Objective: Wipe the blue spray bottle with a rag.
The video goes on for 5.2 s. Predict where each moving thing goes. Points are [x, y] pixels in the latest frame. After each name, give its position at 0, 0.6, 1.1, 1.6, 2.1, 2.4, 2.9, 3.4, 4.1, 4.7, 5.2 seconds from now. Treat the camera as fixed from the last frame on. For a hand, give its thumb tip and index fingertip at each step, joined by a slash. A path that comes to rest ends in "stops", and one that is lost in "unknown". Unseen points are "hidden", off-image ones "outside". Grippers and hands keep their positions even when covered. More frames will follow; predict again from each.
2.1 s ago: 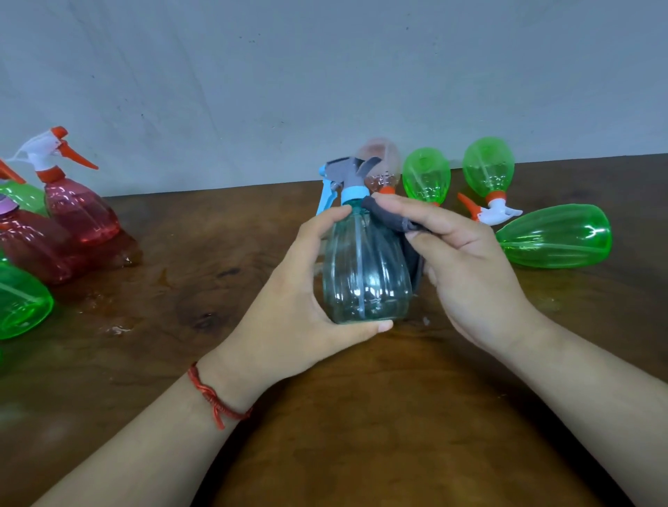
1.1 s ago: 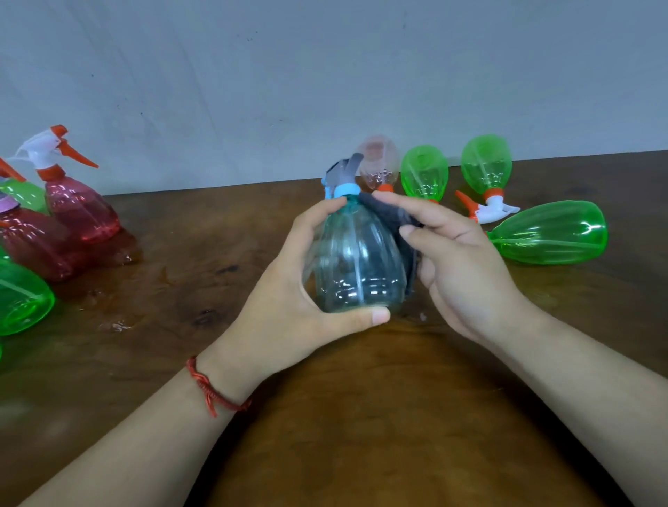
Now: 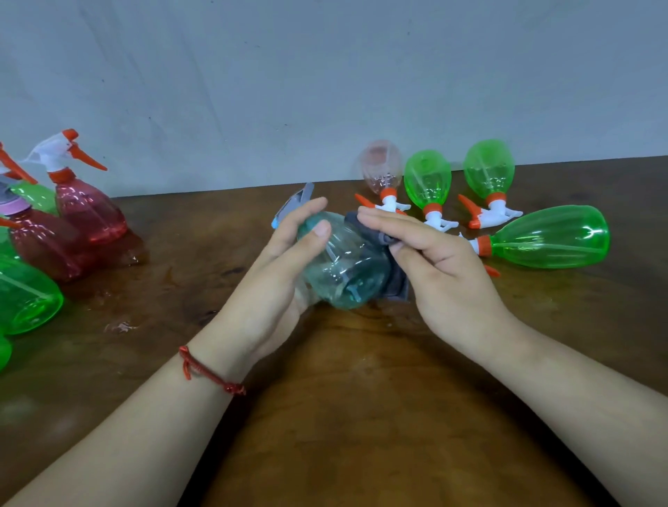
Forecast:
blue spray bottle with gray sprayer: [336, 254] [307, 236] [314, 218] [326, 230] [316, 214] [318, 218] [319, 220] [341, 258] [351, 249] [372, 271] [374, 280]
dark gray rag: [388, 256] [372, 253] [359, 312] [390, 267] [360, 225] [368, 227] [368, 253] [406, 242] [413, 242] [438, 187] [385, 204]
left hand: [329, 227]/[328, 200] [307, 212]/[293, 189] [327, 224]/[300, 177] [342, 243]/[320, 193] [289, 203]/[315, 214] [295, 202]/[299, 198] [296, 207]/[288, 189] [360, 269]/[350, 208] [376, 260]/[331, 220] [405, 293]/[352, 199] [404, 296]/[365, 207]
right hand: [397, 245]/[360, 219] [390, 250]/[352, 222] [363, 291]/[322, 271] [397, 260]/[370, 218] [373, 279]/[316, 263] [403, 246]/[367, 220] [382, 257]/[366, 240] [418, 211]/[413, 196] [424, 212]/[414, 200] [451, 185]/[447, 159] [408, 227]/[372, 202]

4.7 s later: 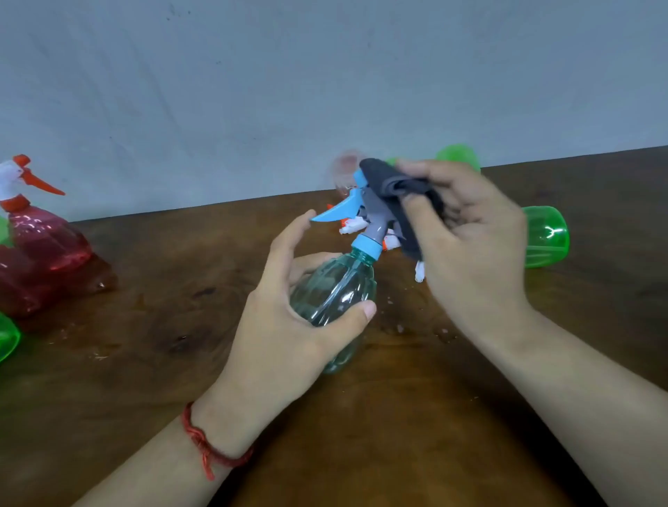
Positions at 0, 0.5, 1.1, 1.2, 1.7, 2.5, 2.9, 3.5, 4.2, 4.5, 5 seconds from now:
blue spray bottle with gray sprayer: [339, 287] [343, 296] [329, 288] [340, 294] [338, 291] [334, 292] [303, 267] [316, 259] [308, 267] [299, 266] [337, 283]
dark gray rag: [400, 199] [349, 218] [387, 242] [385, 211] [425, 214] [407, 229] [403, 248] [374, 290] [365, 284] [364, 280] [365, 198]
left hand: [374, 308]/[315, 216] [374, 311]/[330, 223] [355, 294]/[303, 217] [367, 304]/[318, 218] [360, 305]/[312, 214] [356, 300]/[308, 210] [319, 267]/[262, 200] [304, 246]/[294, 235] [285, 257]/[304, 234] [318, 266]/[284, 220] [357, 285]/[340, 231]
right hand: [413, 197]/[407, 171] [374, 240]/[336, 218] [413, 233]/[373, 220] [417, 218]/[381, 199] [449, 190]/[425, 165] [415, 211]/[394, 179] [422, 226]/[391, 206] [367, 265]/[353, 230] [358, 260]/[351, 226] [361, 251]/[359, 217] [389, 229]/[361, 201]

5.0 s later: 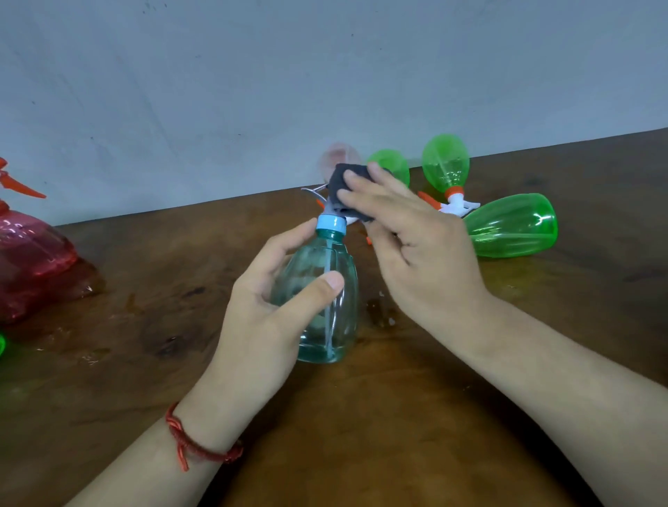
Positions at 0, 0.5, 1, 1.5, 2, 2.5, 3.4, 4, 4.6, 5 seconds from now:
blue spray bottle with gray sprayer: [322, 277] [312, 273] [301, 271] [299, 276] [300, 284] [305, 275] [242, 258] outside outside outside
dark gray rag: [349, 190] [337, 197] [385, 222] [404, 184] [401, 218] [341, 211] [302, 329] outside outside outside
left hand: [341, 279]/[323, 225] [313, 271]/[307, 220] [309, 272]/[294, 215] [317, 286]/[301, 220] [325, 295]/[311, 235] [304, 273]/[301, 221] [198, 257]/[187, 238] outside outside outside
right hand: [374, 221]/[344, 194] [369, 221]/[338, 208] [399, 199]/[382, 172] [424, 176]/[408, 147] [416, 201]/[381, 184] [376, 227]/[342, 214] [306, 286]/[246, 247] outside outside outside

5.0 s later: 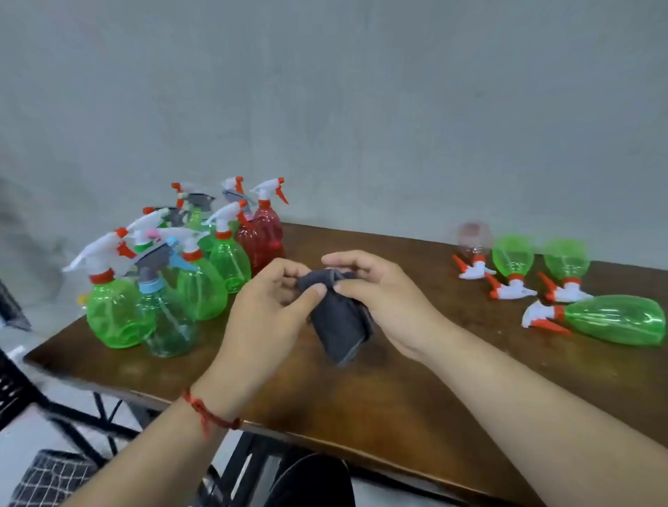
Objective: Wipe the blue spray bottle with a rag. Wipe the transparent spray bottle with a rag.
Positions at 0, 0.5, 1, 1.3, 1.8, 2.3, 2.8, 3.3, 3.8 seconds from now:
dark gray rag: [336, 316] [556, 290] [577, 292] [579, 291] [572, 296] [560, 303] [535, 312] [530, 296] [509, 284]
transparent pinkish spray bottle: [475, 243] [475, 243] [487, 235] [485, 237] [459, 264] [461, 264] [491, 286] [482, 296] [478, 302]
left hand: [325, 288]/[319, 281] [516, 257]/[521, 256] [478, 255]/[490, 264] [481, 258]/[486, 263] [483, 243]/[472, 237] [482, 292]/[461, 255] [528, 307]/[501, 250] [496, 337]/[496, 260] [495, 337]/[490, 262]
right hand: [340, 285]/[328, 263] [553, 272]/[555, 257] [583, 276]/[584, 268] [586, 277]/[588, 267] [571, 280]/[576, 272] [559, 287]/[559, 278] [533, 297]/[529, 275] [523, 284]/[521, 264] [524, 290]/[506, 265]

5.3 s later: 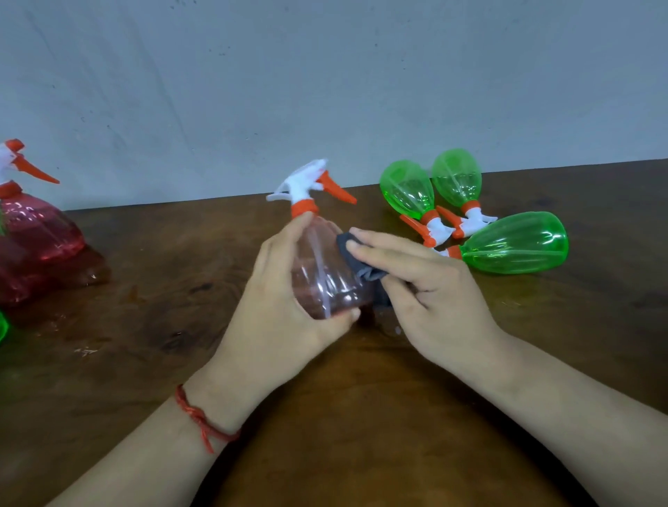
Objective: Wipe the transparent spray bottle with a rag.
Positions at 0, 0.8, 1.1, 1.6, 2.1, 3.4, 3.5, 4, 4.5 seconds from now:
dark gray rag: [365, 267] [373, 267] [396, 251] [363, 272] [378, 260] [392, 270] [387, 271] [376, 282] [394, 262]
transparent pinkish spray bottle: [324, 261] [339, 276] [358, 274] [314, 258] [354, 290] [352, 290] [349, 285] [325, 268] [353, 285]
left hand: [360, 317]/[318, 216] [361, 332]/[337, 229] [379, 348]/[348, 227] [357, 308]/[305, 211] [375, 350]/[347, 236] [374, 353]/[351, 242] [376, 347]/[347, 239] [364, 314]/[314, 224] [378, 350]/[351, 239]
right hand: [395, 272]/[355, 242] [389, 266]/[357, 231] [400, 249]/[376, 216] [394, 277]/[355, 247] [394, 264]/[361, 232] [396, 262]/[365, 237] [396, 265]/[362, 241] [392, 271]/[354, 244] [402, 258]/[371, 228]

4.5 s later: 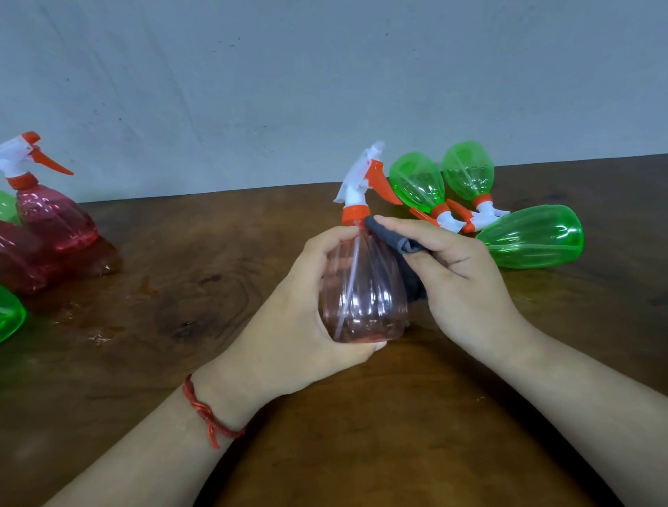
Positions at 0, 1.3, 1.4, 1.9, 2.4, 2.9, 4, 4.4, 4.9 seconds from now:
dark gray rag: [403, 254] [389, 247] [390, 245] [359, 280] [405, 244] [377, 269] [406, 248] [379, 252] [374, 278]
transparent pinkish spray bottle: [361, 277] [361, 274] [362, 274] [312, 250] [362, 269] [337, 261] [365, 272] [347, 263] [313, 246]
left hand: [385, 342]/[360, 230] [387, 334]/[358, 226] [386, 333]/[357, 226] [362, 301]/[306, 210] [388, 343]/[353, 223] [372, 315]/[329, 214] [390, 336]/[360, 226] [381, 317]/[336, 216] [363, 294]/[301, 206]
right hand: [411, 250]/[380, 219] [413, 253]/[373, 217] [413, 250]/[373, 214] [397, 282]/[340, 273] [406, 247]/[377, 210] [406, 270]/[361, 246] [411, 245]/[383, 212] [412, 261]/[368, 226] [404, 272]/[353, 245]

